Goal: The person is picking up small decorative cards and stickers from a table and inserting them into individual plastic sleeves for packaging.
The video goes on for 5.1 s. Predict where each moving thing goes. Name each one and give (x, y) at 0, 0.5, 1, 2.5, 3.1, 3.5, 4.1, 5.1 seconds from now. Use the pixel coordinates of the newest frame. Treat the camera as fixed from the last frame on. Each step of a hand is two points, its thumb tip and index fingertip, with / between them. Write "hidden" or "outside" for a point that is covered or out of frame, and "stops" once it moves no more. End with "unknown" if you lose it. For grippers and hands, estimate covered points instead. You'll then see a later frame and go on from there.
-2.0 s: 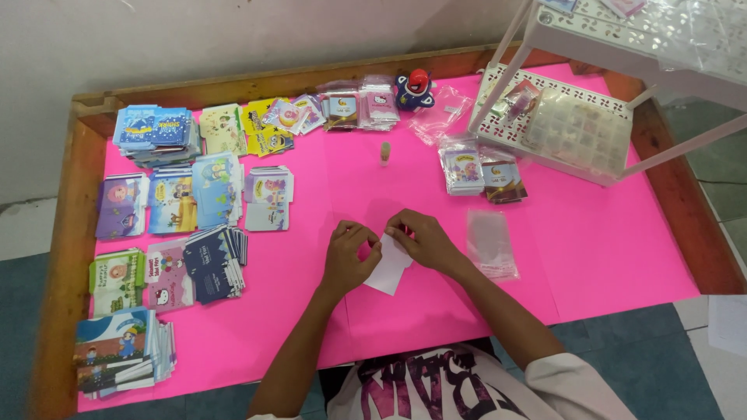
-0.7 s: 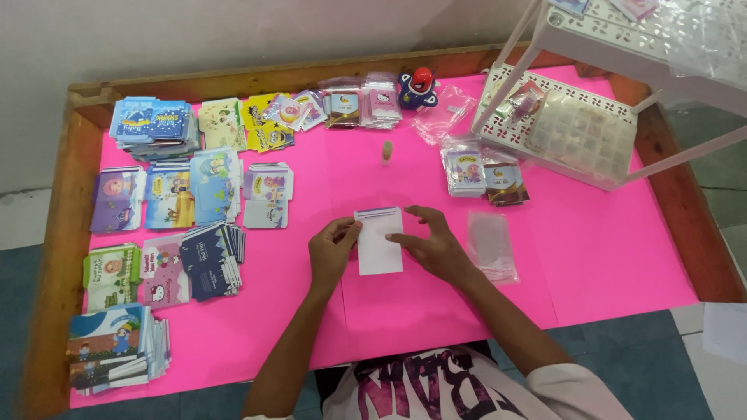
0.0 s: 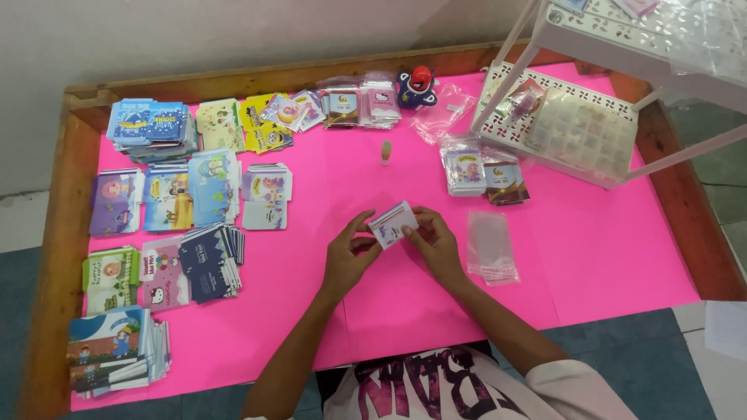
left hand: (381, 246)/(372, 212) (378, 237)/(377, 231) (374, 234)/(371, 231) (377, 236)/(376, 234) (389, 244)/(386, 262) (386, 243)/(386, 263) (385, 249)/(384, 266) (396, 260)/(387, 263)
right hand: (404, 230)/(410, 222) (405, 229)/(421, 203) (397, 239)/(398, 237) (396, 241)/(401, 240) (387, 244)/(387, 240) (388, 239)/(392, 241) (426, 213)/(427, 212) (409, 227)/(406, 225)

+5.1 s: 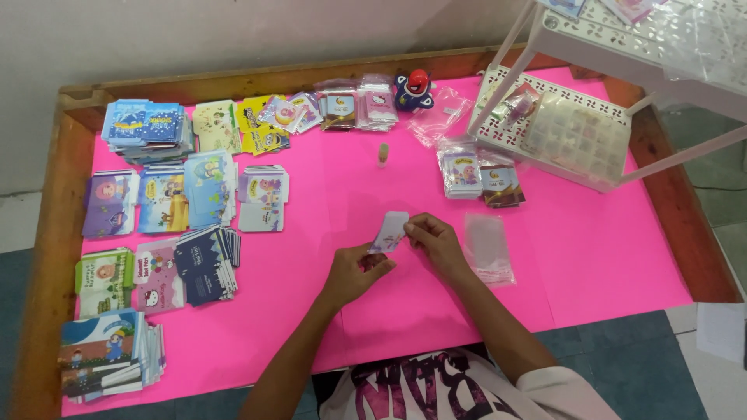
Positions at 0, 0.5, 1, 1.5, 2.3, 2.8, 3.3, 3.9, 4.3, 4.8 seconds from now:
purple cartoon paper envelope: (391, 232) (379, 272) (363, 259) (374, 236) (386, 225) (384, 226) (373, 237) (380, 239) (390, 244) (388, 251)
clear plastic sleeve: (487, 245) (487, 245) (487, 245) (487, 245) (487, 245) (487, 245) (487, 245) (487, 245) (482, 241) (465, 240)
left hand: (393, 261)/(385, 265) (383, 245)/(381, 247) (359, 229)/(360, 237) (384, 244)/(370, 242) (379, 243)/(377, 243) (376, 243)/(363, 232) (366, 233)/(361, 231) (375, 238)/(359, 216) (385, 253)/(385, 239) (372, 241)/(368, 255)
right hand: (406, 229)/(403, 227) (382, 257)/(382, 255) (384, 262)/(385, 263) (391, 246)/(394, 249) (402, 231)/(401, 232) (400, 231)/(400, 233) (386, 246)/(387, 245) (442, 228)/(445, 223) (474, 245)/(474, 235) (456, 230)/(459, 226)

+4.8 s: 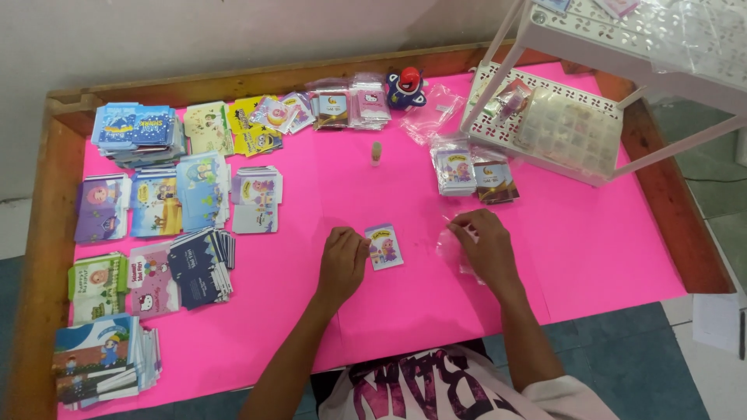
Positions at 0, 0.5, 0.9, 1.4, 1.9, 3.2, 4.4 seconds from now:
clear plastic sleeve: (460, 238) (372, 235) (332, 212) (332, 214) (333, 228) (330, 221) (337, 225)
left hand: (368, 241)/(364, 255) (378, 248)/(373, 243) (350, 231)/(342, 209) (342, 227)/(330, 206) (344, 229)/(326, 210) (334, 223)/(313, 210) (351, 224)/(332, 211)
right hand: (451, 229)/(454, 225) (373, 233)/(369, 227) (380, 255)/(376, 224) (381, 258)/(381, 225) (382, 260)/(391, 241) (375, 240)/(374, 237) (376, 235)/(376, 232)

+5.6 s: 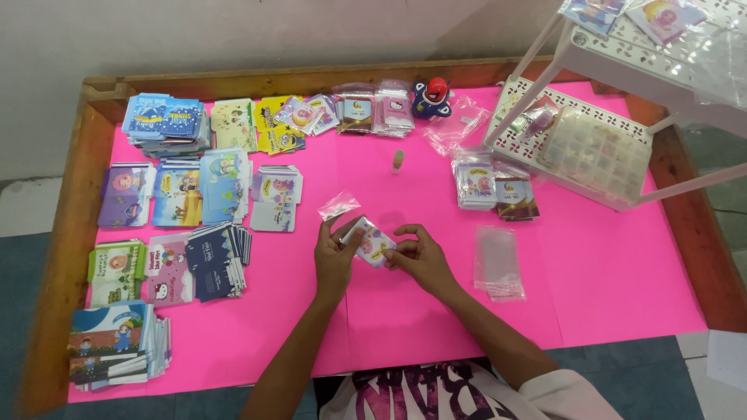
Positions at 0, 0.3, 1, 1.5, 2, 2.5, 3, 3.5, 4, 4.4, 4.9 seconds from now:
purple cartoon paper envelope: (371, 241) (374, 235) (377, 229) (382, 225) (382, 234) (380, 228) (384, 226) (383, 230) (383, 229) (382, 225) (482, 176)
clear plastic sleeve: (354, 224) (365, 226) (374, 227) (380, 222) (380, 231) (379, 221) (383, 219) (379, 222) (381, 222) (381, 218) (482, 171)
left hand: (360, 231)/(342, 214) (378, 238)/(366, 214) (384, 242)/(378, 242) (375, 239)/(371, 232) (368, 240)/(364, 231) (382, 245)/(375, 237) (373, 239)/(369, 234) (367, 237)/(366, 231) (364, 234)/(364, 227) (372, 239)/(369, 233) (380, 242)/(379, 232)
right hand: (387, 256)/(395, 234) (391, 248)/(400, 233) (396, 244)/(413, 224) (398, 241)/(418, 221) (403, 238)/(424, 209) (394, 240)/(395, 236) (399, 238)/(401, 233) (401, 236)/(400, 232) (401, 237)/(401, 234) (399, 240)/(401, 228) (493, 193)/(501, 184)

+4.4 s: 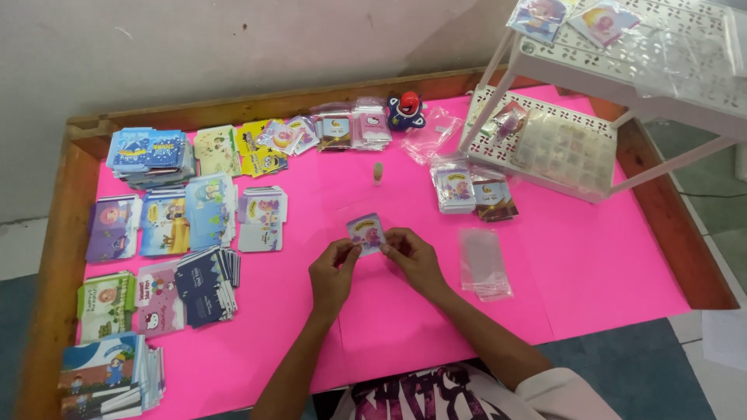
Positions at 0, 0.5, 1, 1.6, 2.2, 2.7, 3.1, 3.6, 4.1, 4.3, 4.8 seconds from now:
purple cartoon paper envelope: (366, 234) (458, 179) (454, 187) stops
clear plastic sleeve: (364, 228) (457, 174) (452, 181) stops
purple cartoon paper envelope: (261, 223) (261, 223) (261, 223) (261, 223) (261, 223) (257, 217) (256, 218) (257, 212) (357, 273) (362, 266) (364, 254)
left hand: (358, 249)/(354, 244) (365, 251)/(364, 241) (364, 253)/(364, 245) (364, 255)/(365, 247) (319, 234)/(308, 225) (287, 214)/(274, 213) (274, 219)/(271, 225) (262, 209)/(262, 213) (357, 249)/(362, 242) (361, 254)/(358, 230) (352, 244)/(341, 211)
right hand: (384, 248)/(385, 236) (470, 195)/(477, 185) (453, 204)/(455, 197) (452, 211)/(448, 203) (387, 255)/(390, 238) (346, 295)/(346, 267) (347, 296)/(346, 267) (348, 296)/(346, 267) (381, 251)/(386, 230) (380, 251)/(382, 236) (365, 202)/(362, 186)

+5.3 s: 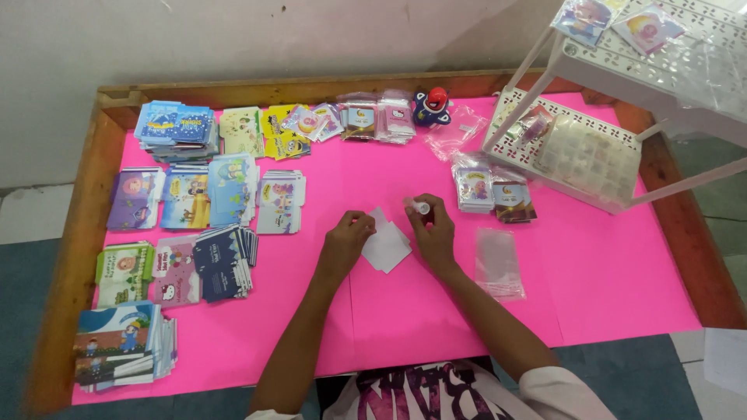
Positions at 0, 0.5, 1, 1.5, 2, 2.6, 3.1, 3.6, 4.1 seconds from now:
glue stick: (418, 207) (409, 254) (418, 245) (417, 244) (406, 221) (416, 235) (414, 252) (413, 251) (413, 228)
left hand: (372, 229)/(371, 225) (385, 240)/(379, 222) (383, 239)/(379, 219) (383, 241)/(379, 225) (383, 241)/(379, 223) (383, 241)/(380, 223) (384, 241)/(380, 223) (384, 241)/(380, 223) (385, 232)/(381, 218)
right hand: (408, 208)/(417, 200) (396, 261)/(399, 251) (407, 250)/(413, 239) (406, 248)/(410, 239) (396, 226)/(399, 214) (404, 242)/(410, 231) (401, 258)/(405, 247) (402, 257)/(405, 245) (415, 230)/(415, 221)

